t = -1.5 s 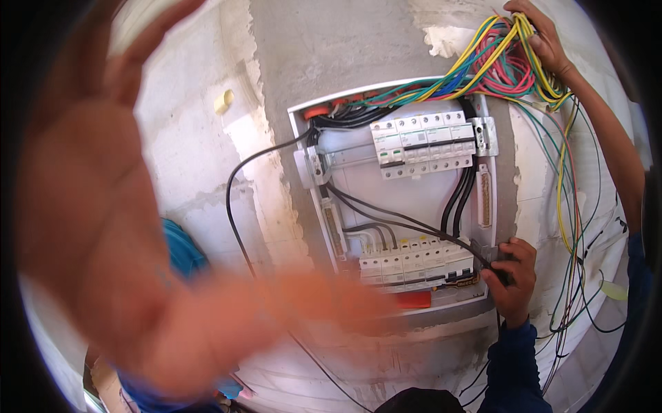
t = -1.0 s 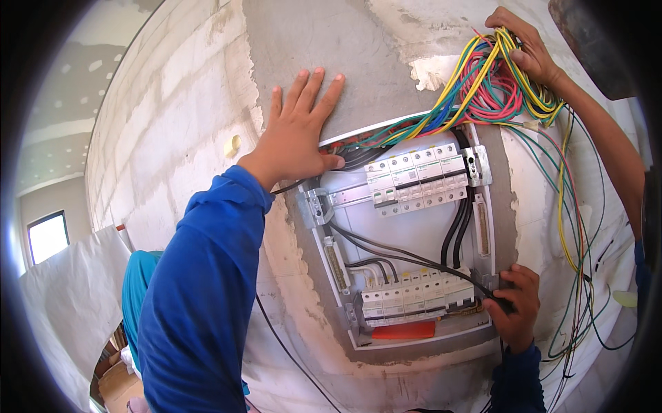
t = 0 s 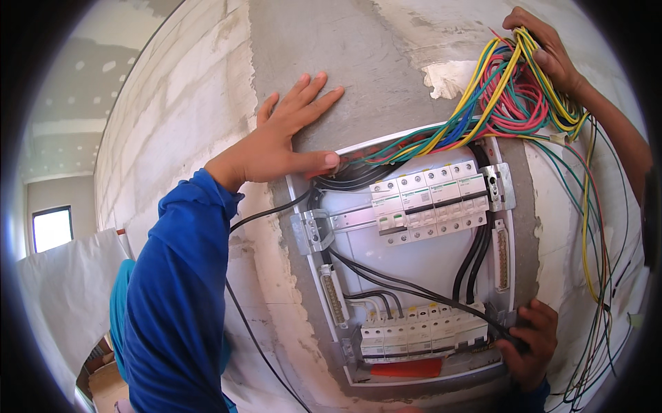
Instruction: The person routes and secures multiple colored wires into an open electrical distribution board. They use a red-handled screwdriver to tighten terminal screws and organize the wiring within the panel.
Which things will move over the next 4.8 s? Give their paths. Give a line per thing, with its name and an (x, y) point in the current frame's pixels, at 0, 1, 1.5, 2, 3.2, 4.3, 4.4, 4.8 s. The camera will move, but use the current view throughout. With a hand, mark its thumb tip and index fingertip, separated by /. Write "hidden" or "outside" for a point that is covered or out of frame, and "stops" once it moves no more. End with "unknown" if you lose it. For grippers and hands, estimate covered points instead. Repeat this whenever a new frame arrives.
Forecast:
pair of black wires: (465, 308) (466, 309) (468, 310) (471, 312) (481, 358) (464, 376) stops
right hand: (499, 345)/(517, 335) (499, 346)/(516, 333) (498, 350)/(515, 334) (502, 347)/(513, 333) (493, 388)/(503, 364) (409, 377)/(431, 354) (411, 376)/(431, 356) (415, 374)/(427, 360)

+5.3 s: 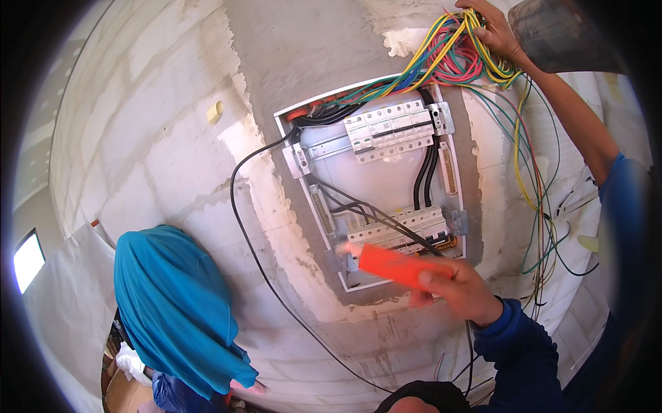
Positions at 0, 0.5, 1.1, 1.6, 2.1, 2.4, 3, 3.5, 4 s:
orange utility knife: (398, 267) (355, 194) (340, 194) (325, 166) (317, 157) (318, 157) (321, 151) (325, 134) (322, 136)
left hand: (335, 406)/(332, 405) (308, 350)/(308, 344) (320, 127)/(332, 112) (310, 104)/(308, 106) (299, 92)/(303, 100) (299, 93)/(303, 98) (302, 92)/(307, 100) (303, 92)/(309, 101) (301, 98)/(305, 107)
right hand: (419, 279)/(401, 278) (376, 208)/(357, 199) (335, 190)/(329, 190) (325, 179)/(332, 159) (320, 168)/(322, 149) (322, 169)/(327, 149) (332, 170)/(345, 163) (341, 148)/(334, 123) (345, 153)/(330, 125)

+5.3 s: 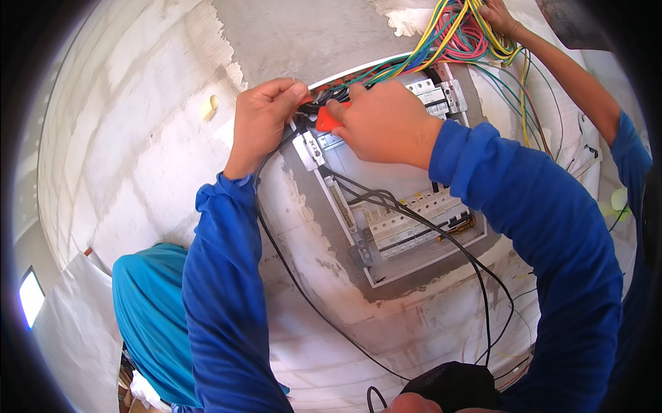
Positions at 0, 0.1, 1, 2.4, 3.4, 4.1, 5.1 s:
left hand: (301, 85)/(306, 90) (300, 86)/(304, 91) (299, 84)/(303, 86) (282, 96)/(286, 125) (264, 89)/(272, 122) (259, 92)/(267, 125) (255, 87)/(265, 121)
right hand: (354, 129)/(346, 109) (354, 128)/(347, 108) (345, 134)/(348, 114) stops

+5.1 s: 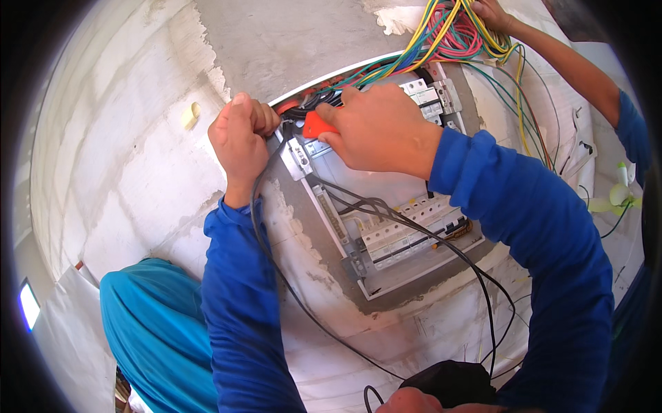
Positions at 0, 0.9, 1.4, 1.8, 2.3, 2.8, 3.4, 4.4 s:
orange utility knife: (316, 125) (317, 125) (335, 129) (470, 171) (514, 310) (503, 328) (519, 315) (508, 307)
pair of black wires: (447, 244) (447, 244) (447, 244) (447, 244) (447, 262) (436, 262) (430, 259) (410, 270)
long single black wire: (288, 285) (288, 285) (288, 285) (288, 285) (288, 285) (288, 285) (288, 285) (281, 312)
left hand: (237, 93)/(248, 128) (228, 92)/(238, 130) (220, 93)/(233, 121) (219, 352)/(247, 343) (358, 390)/(354, 386) (368, 163)/(317, 150) (334, 124)/(311, 119) (236, 162)/(231, 159)
right hand: (329, 141)/(329, 114) (332, 137)/(337, 116) (351, 137)/(344, 111) (454, 206)/(451, 167) (502, 330)/(495, 315) (493, 348)/(487, 336) (513, 334)/(505, 324) (505, 324)/(496, 319)

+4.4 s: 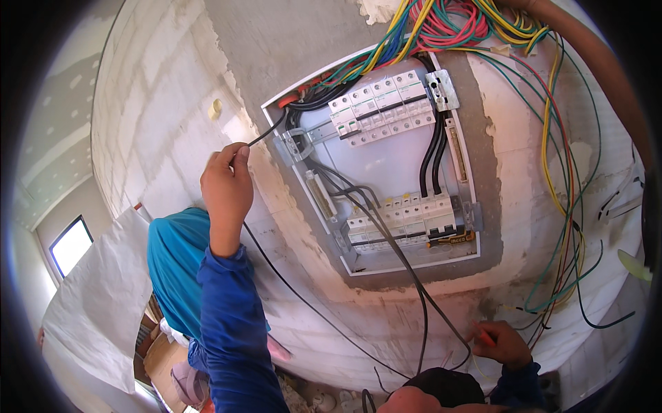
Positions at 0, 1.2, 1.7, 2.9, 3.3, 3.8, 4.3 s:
orange utility knife: (485, 337) (487, 339) (481, 336) (459, 358) (465, 354) (474, 337) (461, 336)
pair of black wires: (403, 260) (365, 268) (366, 261) (374, 269) (364, 275) (350, 274) (343, 269)
left hand: (244, 149)/(243, 145) (355, 204)/(363, 199) (353, 210)/(369, 214) (363, 216)/(375, 224) (360, 217)/(370, 227) (352, 215)/(364, 225) (353, 211)/(362, 226)
right hand: (472, 353)/(471, 342) (473, 356)/(470, 347) (466, 353)/(461, 344) (442, 372)/(441, 360) (446, 369)/(447, 356) (456, 355)/(456, 342) (444, 355)/(444, 341)

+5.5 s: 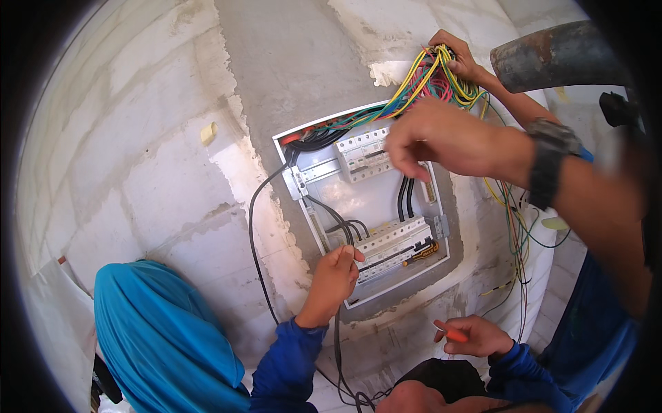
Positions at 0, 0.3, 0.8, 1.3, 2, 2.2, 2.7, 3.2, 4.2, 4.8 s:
orange utility knife: (453, 333) (462, 348) (467, 361) (492, 375) hidden hidden hidden (501, 392) hidden hidden
pair of black wires: (338, 310) (348, 310) (376, 295) (388, 293) (379, 285) (374, 307) (363, 302) (368, 316) (395, 328) (387, 318)
left hand: (349, 248)/(361, 263) (358, 242)/(369, 256) (352, 246)/(366, 245) (365, 234)/(373, 235) (350, 228)/(359, 226) (348, 241)/(352, 239) (349, 235)/(355, 235) (351, 251)/(363, 255) (374, 278)/(394, 275) (390, 325)/(408, 323)
right hand: (444, 351)/(438, 341) (450, 363)/(446, 352) (453, 376)/(453, 366) (477, 392)/(477, 379) outside outside outside (498, 401)/(494, 391) (409, 279)/(396, 275) (353, 257)/(358, 256)

